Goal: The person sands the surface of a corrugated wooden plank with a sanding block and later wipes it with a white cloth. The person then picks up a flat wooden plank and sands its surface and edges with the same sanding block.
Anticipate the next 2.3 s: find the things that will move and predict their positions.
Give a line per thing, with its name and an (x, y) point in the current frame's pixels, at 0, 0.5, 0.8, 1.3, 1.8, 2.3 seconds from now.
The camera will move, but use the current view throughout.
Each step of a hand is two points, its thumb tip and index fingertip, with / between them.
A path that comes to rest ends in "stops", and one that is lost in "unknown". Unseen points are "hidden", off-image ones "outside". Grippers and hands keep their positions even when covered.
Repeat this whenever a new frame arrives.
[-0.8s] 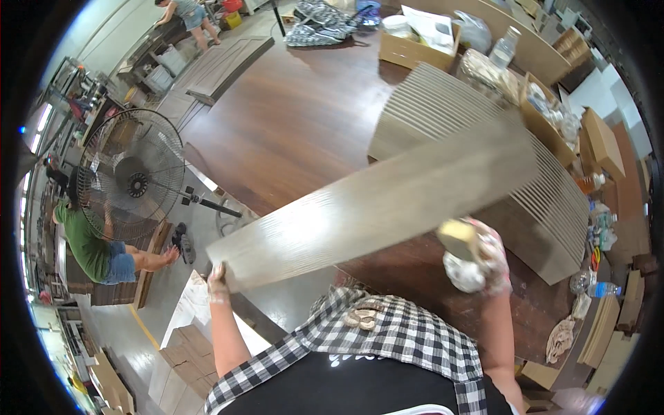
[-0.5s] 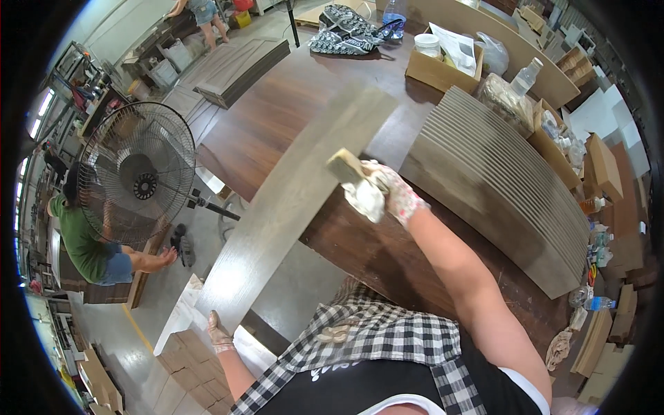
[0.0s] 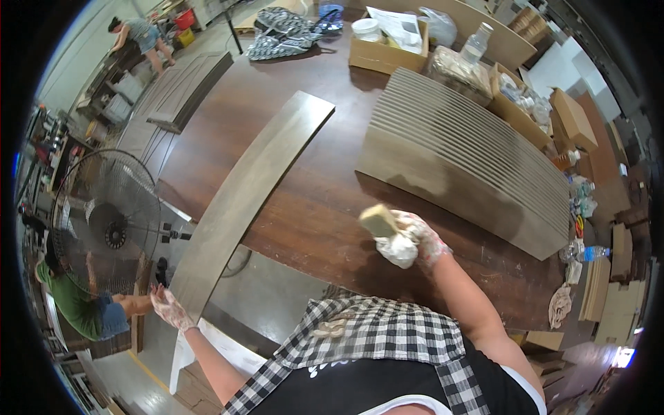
flat grey-brown wooden plank: (241, 194) (270, 187) stops
flat grey-brown wooden plank: (462, 197) (452, 200) (444, 199) (443, 216) (421, 245) (452, 266)
sanding block with white cloth: (388, 234) (467, 263) (477, 278) (480, 276) (472, 267) (379, 228)
left hand: (166, 285)/(158, 286) (336, 122)/(313, 112) (314, 147)/(308, 133) (303, 166)/(310, 160) (315, 219)/(316, 206) (361, 253)/(360, 243)
right hand: (390, 221)/(378, 217) (480, 254)/(469, 241) (493, 275)/(480, 251) (498, 272)/(482, 250) (484, 265)/(482, 246) (384, 240)/(386, 225)

